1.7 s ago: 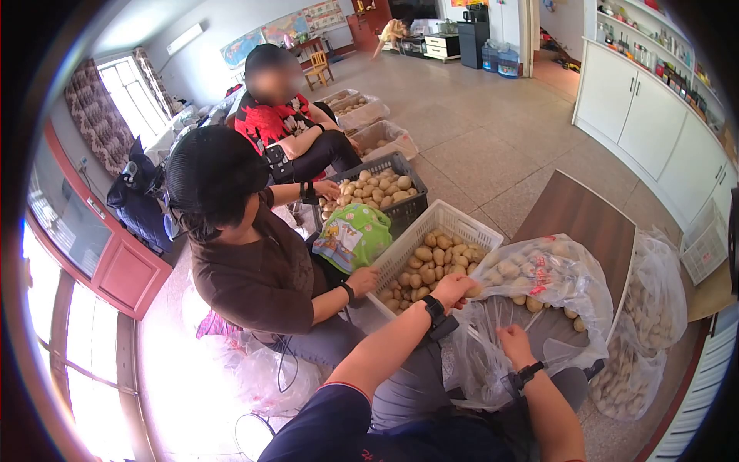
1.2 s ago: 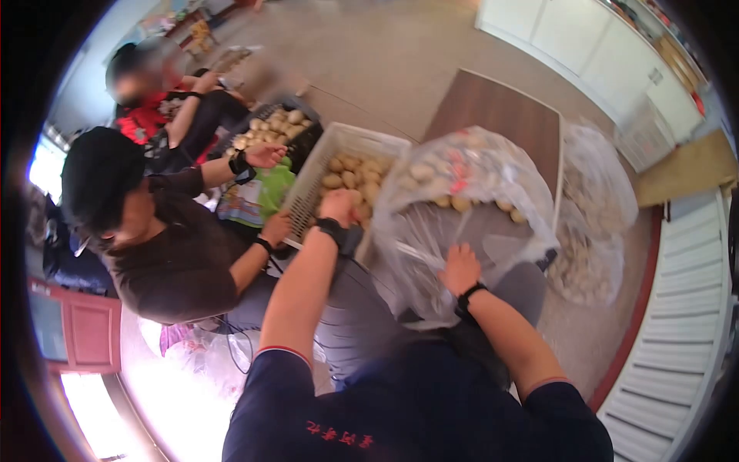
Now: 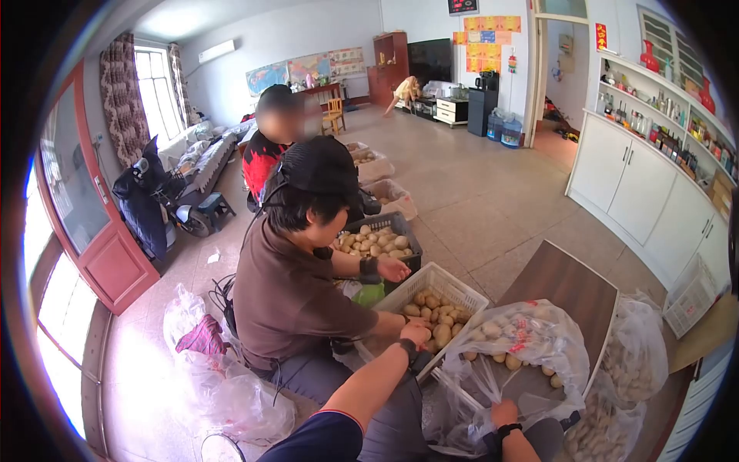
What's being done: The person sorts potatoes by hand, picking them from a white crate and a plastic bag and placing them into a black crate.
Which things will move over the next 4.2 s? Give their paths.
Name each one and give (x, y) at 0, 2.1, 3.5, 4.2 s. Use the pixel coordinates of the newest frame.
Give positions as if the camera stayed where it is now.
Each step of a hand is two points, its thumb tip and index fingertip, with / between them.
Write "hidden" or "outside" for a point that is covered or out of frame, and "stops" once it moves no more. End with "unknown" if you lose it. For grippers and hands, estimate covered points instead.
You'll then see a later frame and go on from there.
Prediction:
left hand: (433, 339)/(432, 340) (437, 331)/(435, 331) (473, 350)/(473, 346) (478, 348)/(477, 353)
right hand: (494, 404)/(500, 405) (480, 405)/(488, 404) (529, 351)/(537, 345) (509, 372)/(515, 354)

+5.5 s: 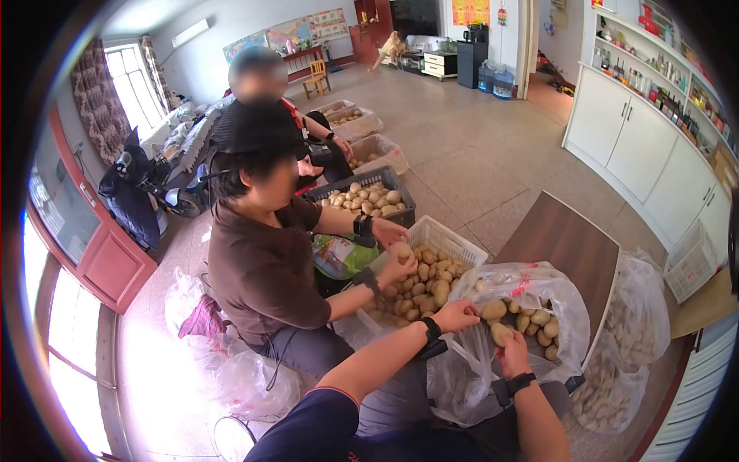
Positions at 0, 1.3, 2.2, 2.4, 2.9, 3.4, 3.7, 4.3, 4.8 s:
oval yellow potato: (501, 334) (443, 291) hidden hidden hidden hidden hidden hidden hidden
small oval potato: hidden (501, 333) (501, 347) (499, 348) (478, 328) (461, 306) (448, 292) (425, 293) hidden
pale oval potato: hidden hidden hidden hidden hidden hidden (551, 329) (544, 330) (531, 337)
left hand: (477, 318)/(476, 314) (441, 287)/(438, 289) (448, 289)/(447, 287) (471, 307)/(469, 302) (482, 329)/(485, 319) (467, 299)/(464, 296) (447, 284)/(444, 285) (425, 284)/(424, 284) (437, 283)/(435, 283)
right hand: (504, 333)/(505, 331) (499, 345)/(505, 327) (509, 343)/(505, 339) (509, 342)/(501, 342) (489, 318)/(476, 327) (496, 335)/(492, 338) (537, 335)/(547, 327) (540, 337)/(548, 326) (527, 341)/(537, 331)

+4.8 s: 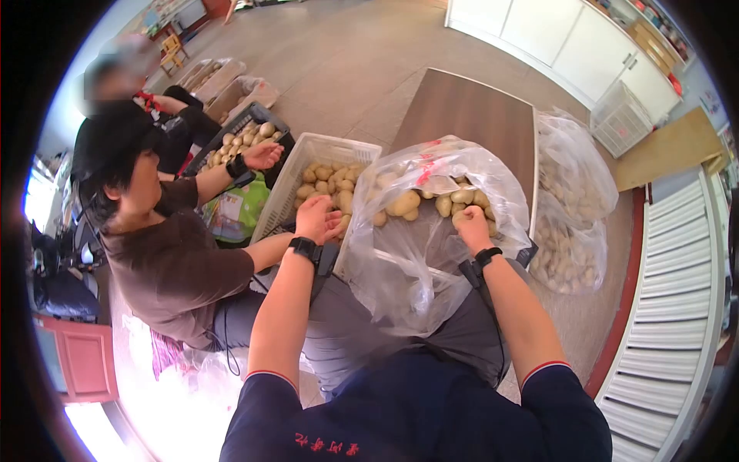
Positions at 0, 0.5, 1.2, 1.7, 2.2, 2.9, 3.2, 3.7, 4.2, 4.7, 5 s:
pale oval potato: (460, 218) (414, 224) (375, 223) (343, 204) (327, 211) (323, 215) hidden hidden hidden hidden hidden
small pale potato: hidden hidden hidden hidden (484, 216) (444, 235) (446, 236) (427, 222) (373, 228) (344, 207) (334, 211)
left hand: (327, 199)/(327, 199) (367, 208)/(367, 207) (377, 213)/(377, 213) (338, 194)/(341, 197) (321, 200)/(325, 205) (318, 206)/(319, 205) (320, 202)/(323, 205) (359, 202)/(361, 203) (374, 214)/(381, 216) (341, 198)/(343, 194) (328, 204)/(330, 202)
right hand: (457, 224)/(464, 210) (425, 219)/(414, 214) (418, 218)/(420, 221) (485, 214)/(496, 203) (480, 224)/(487, 210) (449, 245)/(448, 225) (450, 247)/(451, 228) (423, 230)/(430, 215) (382, 222)/(383, 237) (450, 242)/(455, 226) (450, 251)/(455, 230)

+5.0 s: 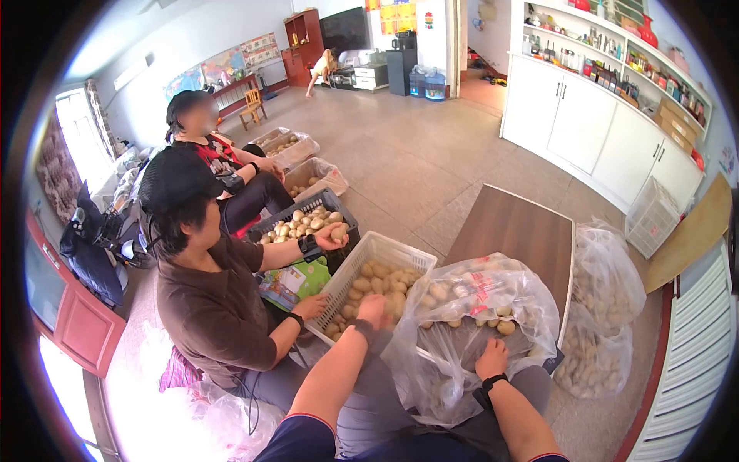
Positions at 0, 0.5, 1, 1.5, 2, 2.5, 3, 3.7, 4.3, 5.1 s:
round yellow potato: hidden hidden (478, 347) (448, 349) (420, 334) (394, 305) hidden hidden hidden hidden
oval tan potato: hidden hidden hidden hidden hidden hidden hidden (498, 328) (471, 342) (410, 318)
left hand: (384, 300)/(385, 298) (379, 304)/(382, 301) (390, 300)/(387, 293) (421, 310)/(421, 306) (431, 318)/(432, 320) (405, 297)/(405, 299) (383, 315)/(380, 307) (378, 303)/(373, 299) (392, 297)/(392, 299) (414, 305)/(416, 309)
right hand: (484, 356)/(491, 338) (485, 347)/(491, 339) (482, 343)/(479, 339) (461, 339)/(448, 348) (440, 324)/(431, 336) (479, 332)/(487, 322) (490, 333)/(494, 320) (496, 337)/(504, 322) (473, 336)/(470, 339) (446, 316)/(442, 330)

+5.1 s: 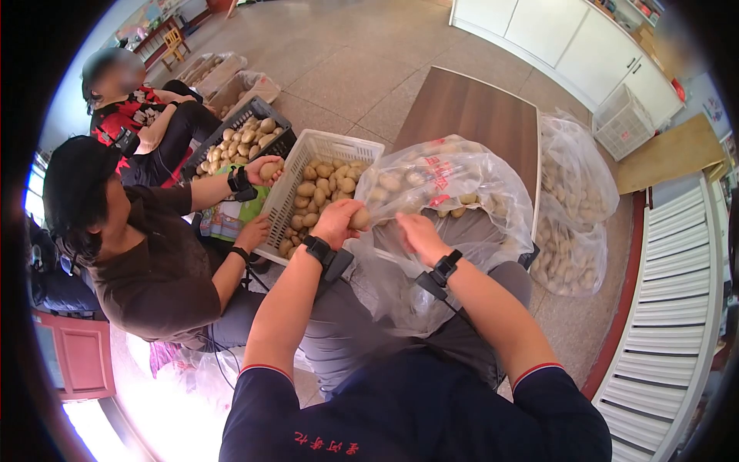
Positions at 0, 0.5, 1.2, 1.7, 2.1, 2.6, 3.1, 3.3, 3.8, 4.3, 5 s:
oval tan potato: (359, 218) (333, 218) hidden hidden hidden hidden hidden hidden hidden hidden hidden
large pale potato: hidden hidden hidden hidden hidden hidden hidden hidden hidden (478, 229) (445, 223)
left hand: (361, 202)/(365, 207) (333, 206)/(333, 208) (391, 206)/(385, 198) (390, 216)/(378, 215) (367, 198)/(363, 204) (367, 199)/(361, 205) (364, 204)/(358, 210) (366, 210)/(362, 211) (371, 200)/(364, 199) (370, 201)/(367, 202) (385, 206)/(381, 203)
right hand: (401, 210)/(399, 227) (451, 177)/(448, 182) (473, 141)/(489, 135) (448, 155)/(462, 153) (438, 183)/(446, 161) (440, 202)/(445, 176) (441, 228)/(442, 201) (441, 233)/(447, 205) (461, 239)/(474, 225) (477, 228)/(486, 221) (455, 221)/(443, 216)

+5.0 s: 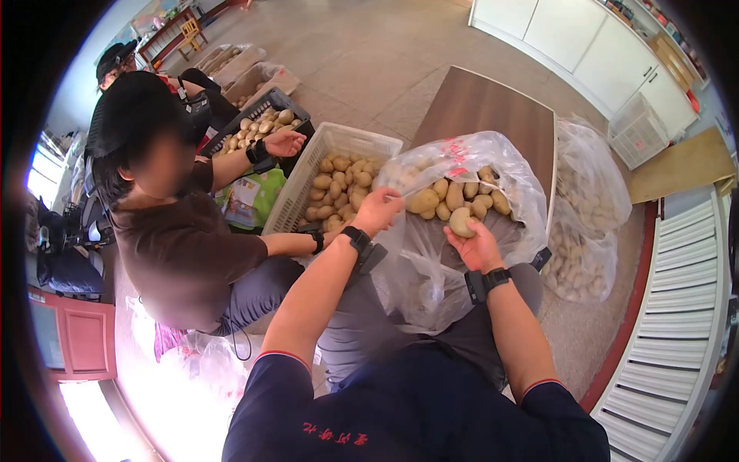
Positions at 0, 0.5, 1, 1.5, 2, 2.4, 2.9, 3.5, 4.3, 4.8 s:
large pale potato: (461, 222) (418, 220) (373, 187) hidden hidden hidden hidden hidden hidden hidden
oblong yellow potato: (468, 252) (468, 252) (468, 252) (468, 247) (468, 243) (467, 244) (473, 232) (433, 231) (390, 194) (354, 196)
left hand: (402, 201)/(399, 199) (424, 231)/(423, 212) (389, 186)/(385, 186) (361, 202)/(354, 201) (353, 194)/(349, 204) (348, 194)/(347, 201) (368, 193)/(372, 191) (407, 213)/(406, 208) (388, 193)/(388, 190) (351, 191)/(348, 188)
right hand: (471, 220)/(459, 214) (433, 205)/(414, 223) (465, 220)/(466, 219) (468, 245)/(477, 245) (459, 251)/(476, 240) (462, 251)/(476, 240) (478, 233)/(475, 227) (441, 220)/(435, 233) (446, 229)/(453, 218) (449, 249)/(453, 230)

